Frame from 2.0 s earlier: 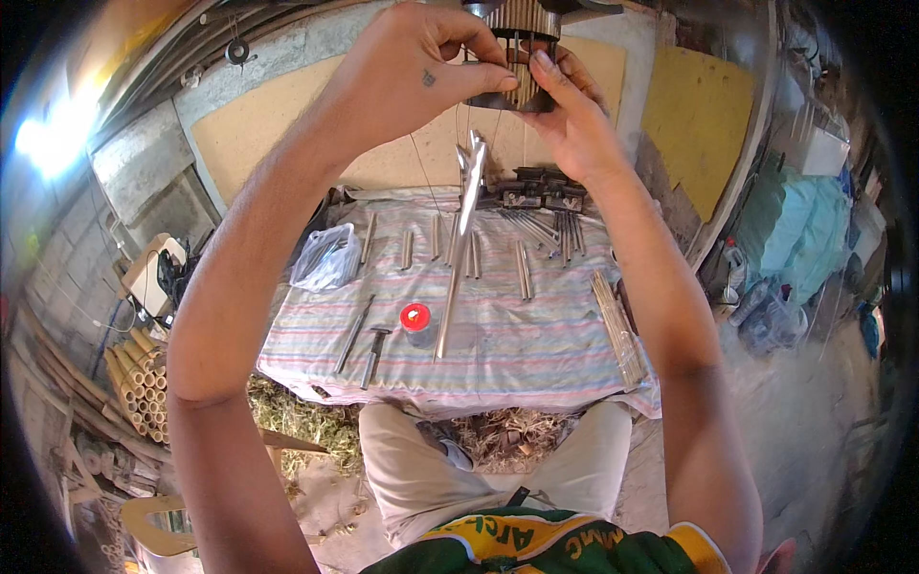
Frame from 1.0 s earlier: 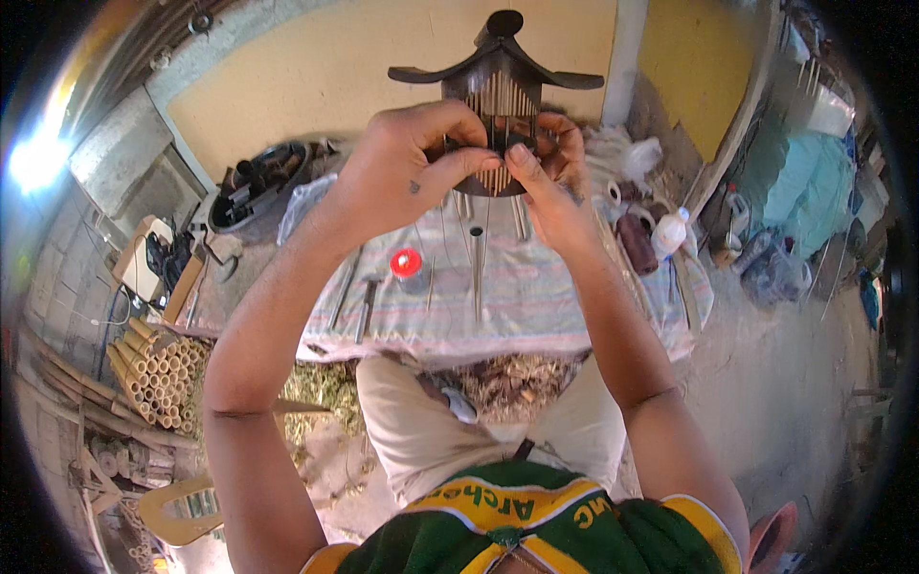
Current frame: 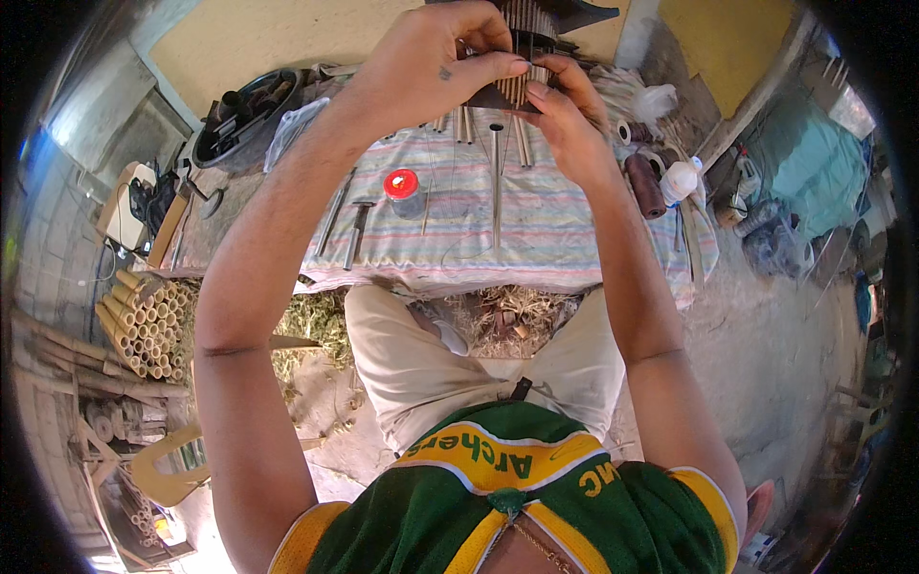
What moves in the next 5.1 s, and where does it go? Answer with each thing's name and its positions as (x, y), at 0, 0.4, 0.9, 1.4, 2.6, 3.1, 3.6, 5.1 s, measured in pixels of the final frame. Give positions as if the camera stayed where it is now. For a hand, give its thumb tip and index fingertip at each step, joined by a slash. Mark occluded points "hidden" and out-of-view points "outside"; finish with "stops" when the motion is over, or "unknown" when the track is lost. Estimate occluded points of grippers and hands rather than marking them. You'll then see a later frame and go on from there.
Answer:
pagoda-shaped wind chime: (517, 37) (510, 43) outside hidden hidden hidden hidden hidden
left hand: (514, 65)/(493, 59) (502, 77)/(485, 71) outside unknown
right hand: (533, 86)/(524, 61) (518, 103)/(518, 77) (516, 23)/(507, 3) outside unknown

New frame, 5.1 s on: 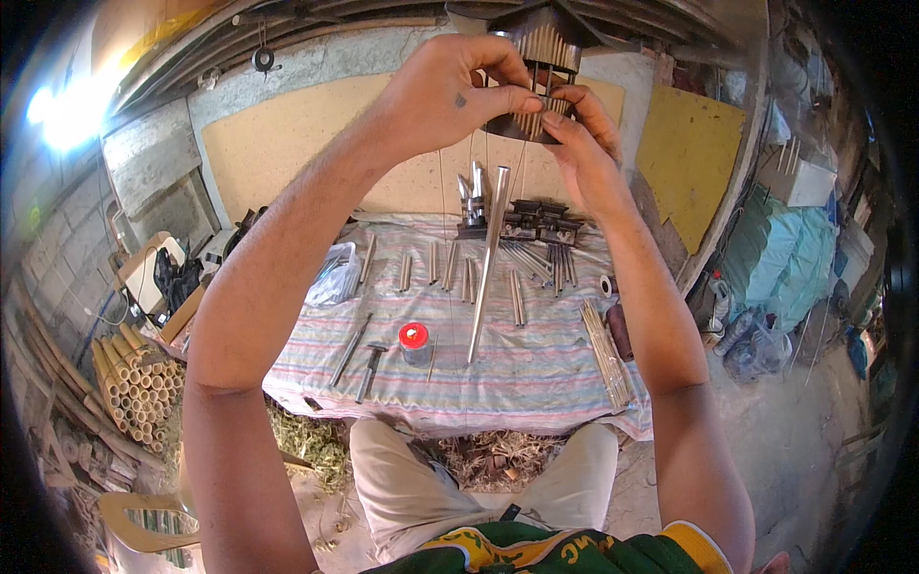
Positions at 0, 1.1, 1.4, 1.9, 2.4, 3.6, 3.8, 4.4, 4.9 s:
pagoda-shaped wind chime: (540, 63) (526, 355) (513, 396) (505, 397) (501, 372) stops
thin bamboo stick: (431, 363) (431, 363) (431, 363) (431, 363) (434, 353) (445, 405) (458, 415) (462, 400) (463, 407)
left hand: (531, 105)/(521, 90) (488, 363)/(491, 348) (505, 308)/(501, 303) (494, 239)/(486, 226) (432, 378)/(434, 371) (448, 420)/(443, 397) (457, 417)/(448, 393) (476, 403)/(465, 394) (481, 407)/(474, 398)
right hand: (551, 118)/(544, 96) (519, 418)/(530, 378) (517, 448)/(523, 416) (506, 444)/(513, 415) (494, 413)/(502, 389) stops

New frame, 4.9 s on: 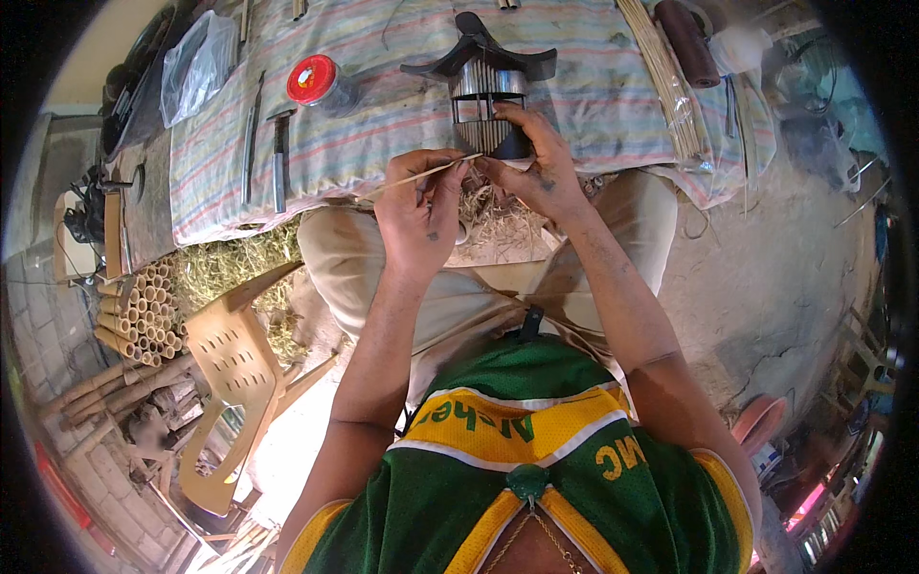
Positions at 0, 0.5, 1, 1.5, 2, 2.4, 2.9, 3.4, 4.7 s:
thin bamboo stick: (427, 174) (436, 180) (380, 140) (394, 135) (394, 143) (371, 146) (259, 127) (246, 96) (244, 94)
left hand: (458, 168)/(442, 154) (465, 168)/(457, 158) (415, 151)/(408, 134) (424, 178)/(423, 154) (430, 197)/(421, 148) (372, 153)/(357, 117) (312, 118)/(308, 111) (286, 83)/(274, 80) (282, 80)/(275, 83)

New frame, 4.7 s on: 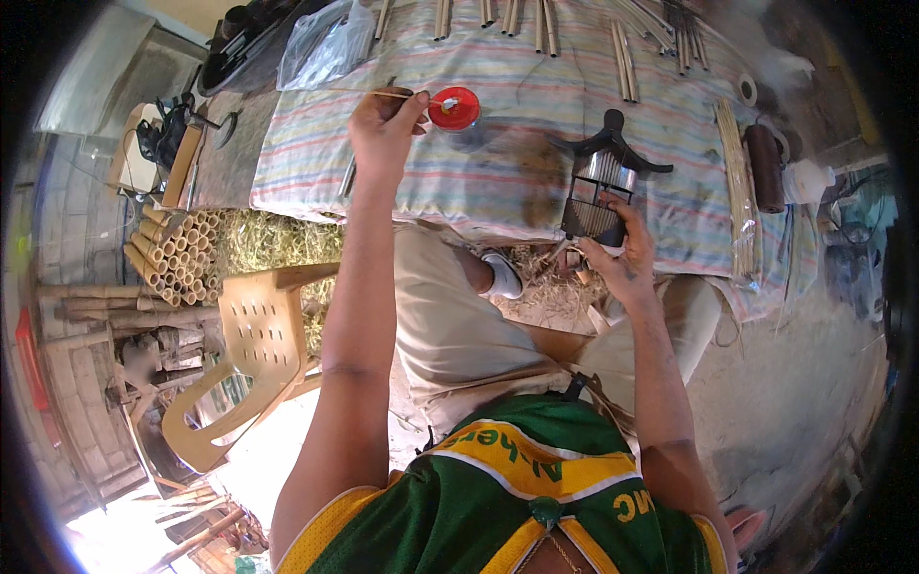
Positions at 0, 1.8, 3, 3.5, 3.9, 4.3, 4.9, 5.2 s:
thin bamboo stick: (388, 95) (559, 240) (502, 146) (516, 142) stops
small metal hammer: (392, 168) (392, 168) (392, 168) (383, 160) (421, 231) (511, 227) (560, 254) (557, 255)
left hand: (423, 96)/(414, 96) (578, 240)/(572, 233) (508, 181)/(497, 168) (385, 169)/(373, 162) (406, 223)/(435, 218) (505, 260)/(499, 230) (552, 281)/(541, 260) (555, 280)/(542, 258)

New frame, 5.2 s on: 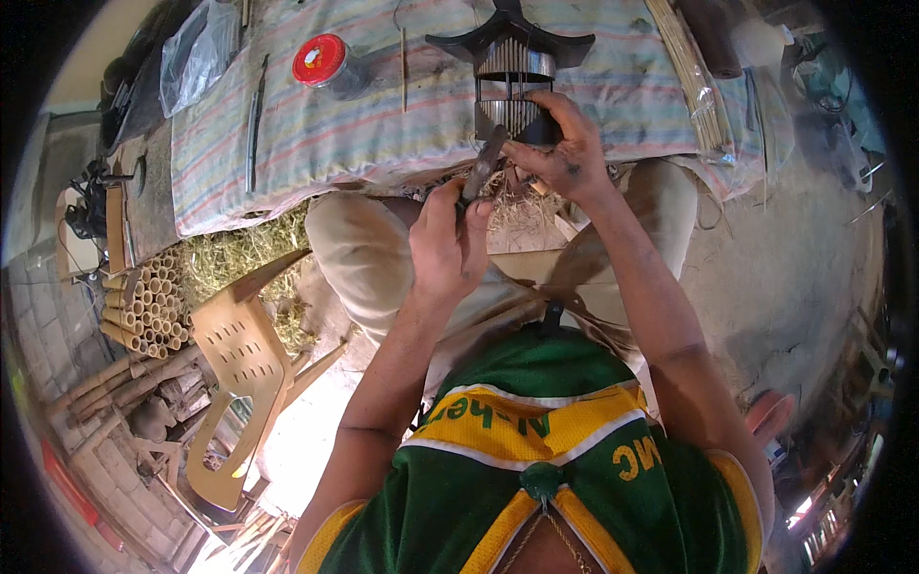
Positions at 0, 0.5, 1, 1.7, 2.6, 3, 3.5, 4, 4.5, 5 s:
pagoda-shaped wind chime: (514, 67) (515, 69) (494, 64) (494, 44) (487, 45) stops
small metal hammer: (478, 174) (385, 163) (273, 150) stops
short silver metal tube: hidden hidden outside outside outside outside outside hidden (609, 46) (577, 119)
left hand: (487, 202)/(464, 182) (397, 181)/(388, 176) (401, 126)/(400, 99) (342, 310)/(338, 300) (259, 352)/(263, 358) (271, 314)/(283, 319) (345, 315)/(336, 300) (325, 286)/(328, 283) (341, 172)/(348, 172) (349, 149)/(358, 151)
right hand: (504, 151)/(524, 95) (509, 148)/(527, 100) (494, 149)/(499, 94) (501, 122)/(503, 68) (546, 80)/(530, 31) outside outside unknown

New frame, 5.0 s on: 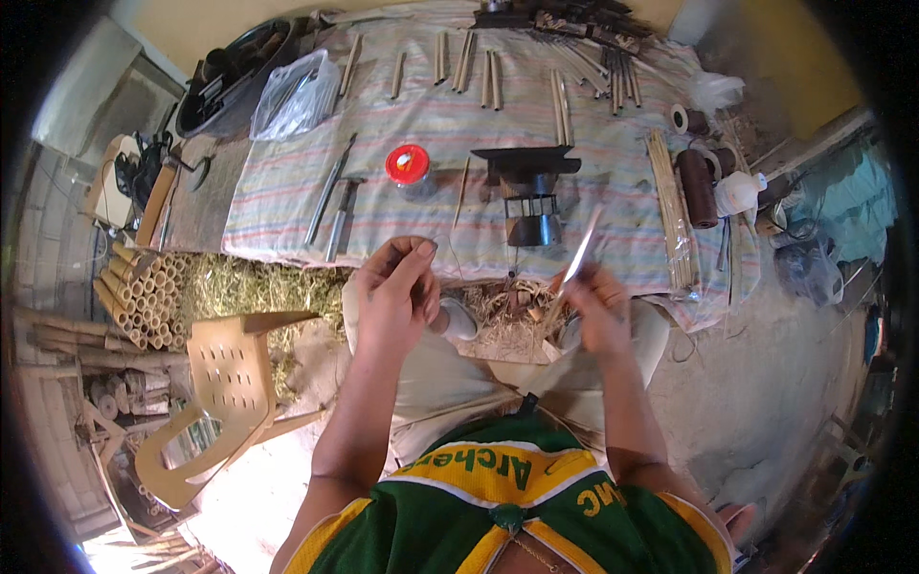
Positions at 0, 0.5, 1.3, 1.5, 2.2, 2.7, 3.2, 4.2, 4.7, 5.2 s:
short silver metal tube: (579, 261) (490, 343) (523, 308) (524, 295) (519, 305) (519, 306) (510, 307) (474, 318) (483, 292) (487, 271)
left hand: (424, 245)/(428, 249) (427, 251)/(434, 258) (460, 282)/(462, 287) (493, 298)/(491, 302) (510, 290)/(509, 296) (507, 287)/(504, 295) (510, 297)/(504, 266) (459, 355)/(456, 324) (444, 306)/(439, 290) (474, 278)/(473, 286)
right hand: (565, 284)/(561, 271) (496, 362)/(483, 354) (518, 327)/(516, 313) (523, 310)/(520, 299) (517, 319)/(519, 312) (516, 320)/(519, 314) (512, 327)/(521, 310) (494, 338)/(503, 322) (496, 317)/(504, 299) (536, 246)/(561, 229)

